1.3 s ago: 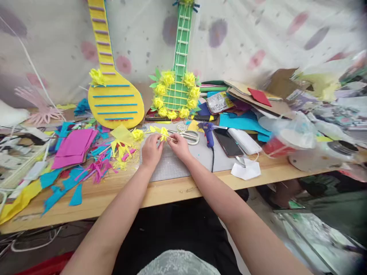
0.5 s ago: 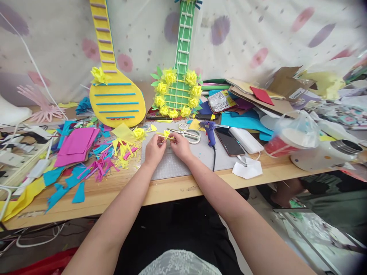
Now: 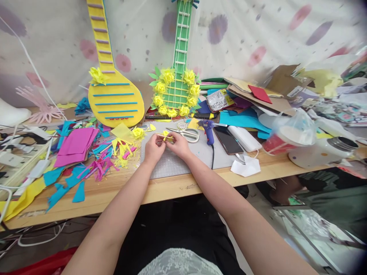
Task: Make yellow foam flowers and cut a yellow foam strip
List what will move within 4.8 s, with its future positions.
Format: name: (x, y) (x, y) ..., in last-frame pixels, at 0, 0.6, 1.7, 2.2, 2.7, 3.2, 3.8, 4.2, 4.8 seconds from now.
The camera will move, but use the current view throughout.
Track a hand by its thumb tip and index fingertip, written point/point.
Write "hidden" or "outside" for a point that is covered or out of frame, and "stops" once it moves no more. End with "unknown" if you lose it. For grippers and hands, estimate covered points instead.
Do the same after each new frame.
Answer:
left hand: (164, 143)/(163, 138) (162, 142)/(165, 138) (158, 139)/(158, 137) (162, 140)/(162, 140) (161, 141)/(160, 136) (161, 137)/(158, 138) (157, 136)/(152, 135) (156, 135)/(151, 133) (163, 139)/(157, 132)
right hand: (167, 142)/(166, 138) (169, 141)/(166, 138) (169, 141)/(167, 141) (168, 138)/(167, 138) (169, 139)/(168, 138) (165, 143)/(163, 141) (164, 138)/(165, 139) (165, 137)/(166, 139) (169, 135)/(167, 142)

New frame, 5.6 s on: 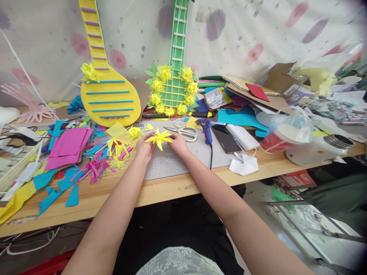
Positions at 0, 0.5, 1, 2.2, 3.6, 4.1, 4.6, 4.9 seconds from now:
yellow foam flower with pointed petals: (159, 138) (158, 134) (166, 133) (167, 134) (158, 132) (156, 129) (154, 128) (157, 129)
left hand: (157, 137)/(155, 133) (157, 136)/(154, 133) (159, 137)/(155, 135) (161, 139)/(157, 136) (154, 134)/(145, 136) (153, 133)/(144, 137) (154, 133)/(148, 137) (157, 134)/(149, 138)
right hand: (165, 137)/(164, 139) (159, 140)/(159, 130) (163, 136)/(164, 131) (161, 139)/(166, 134) (161, 141)/(164, 141) (159, 135)/(157, 142) (160, 142)/(158, 137) (161, 136)/(164, 137)

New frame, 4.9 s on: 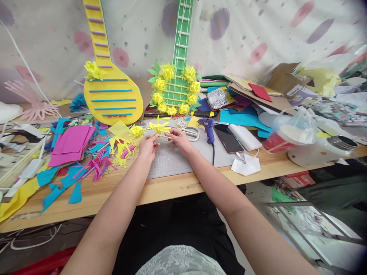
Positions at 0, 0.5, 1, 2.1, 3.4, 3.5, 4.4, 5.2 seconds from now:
yellow foam flower with pointed petals: (159, 128) (165, 131) (164, 133) (163, 131) (158, 131) (158, 131) (163, 138) (162, 138)

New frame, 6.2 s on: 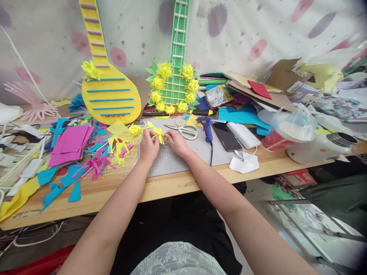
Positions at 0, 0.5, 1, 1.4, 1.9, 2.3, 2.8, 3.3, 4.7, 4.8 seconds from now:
thin wooden stick: (156, 136) (155, 137) (154, 137) (155, 136) (155, 136) (155, 136) (155, 137) hidden (167, 136) (167, 136)
left hand: (157, 137)/(154, 134) (157, 136)/(149, 134) (156, 137)/(147, 134) (156, 137)/(148, 134) (156, 137)/(150, 134) (157, 136)/(151, 133) (158, 137)/(150, 133) (155, 135)/(146, 134) (158, 133)/(147, 136) (159, 133)/(147, 136)

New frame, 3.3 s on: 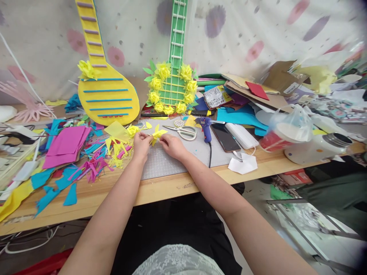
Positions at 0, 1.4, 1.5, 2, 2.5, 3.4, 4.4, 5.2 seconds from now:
thin wooden stick: hidden (166, 137) (166, 137) (164, 137) (155, 135) (155, 136) (164, 138) (154, 133)
left hand: (153, 136)/(144, 135) (157, 135)/(145, 137) (157, 134)/(146, 138) (155, 135)/(145, 136) (159, 137)/(149, 132) (157, 136)/(152, 132) (154, 134)/(143, 134) (158, 137)/(148, 134)
right hand: (160, 142)/(159, 143) (159, 135)/(164, 139) (160, 137)/(163, 139) (161, 137)/(163, 141) (163, 134)/(165, 137) (163, 133)/(165, 137) (160, 137)/(165, 140) (163, 135)/(163, 136)

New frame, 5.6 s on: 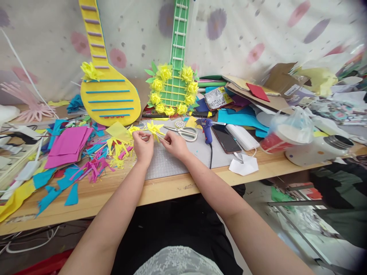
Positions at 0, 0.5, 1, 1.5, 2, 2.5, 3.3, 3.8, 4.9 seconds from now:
yellow foam flower with pointed petals: (155, 130) (160, 139) (160, 139) (161, 136) (163, 135) (160, 134) (160, 135) (159, 135) (160, 138)
thin wooden stick: (161, 138) (174, 127) (174, 128) (168, 136) (163, 139) (163, 139) (162, 140) (160, 142) (160, 148)
left hand: (152, 136)/(143, 134) (153, 140)/(151, 135) (144, 140)/(144, 130) (161, 142)/(154, 132) (158, 141)/(154, 131) (158, 140)/(154, 131) (157, 141)/(152, 134) (159, 143)/(154, 134) (157, 148)/(159, 140)
right hand: (161, 140)/(165, 142) (175, 128)/(176, 131) (175, 130)/(176, 132) (164, 138)/(167, 138) (162, 141)/(164, 141) (166, 140)/(164, 137) (168, 139)/(164, 136) (164, 143)/(160, 138) (164, 146)/(161, 144)

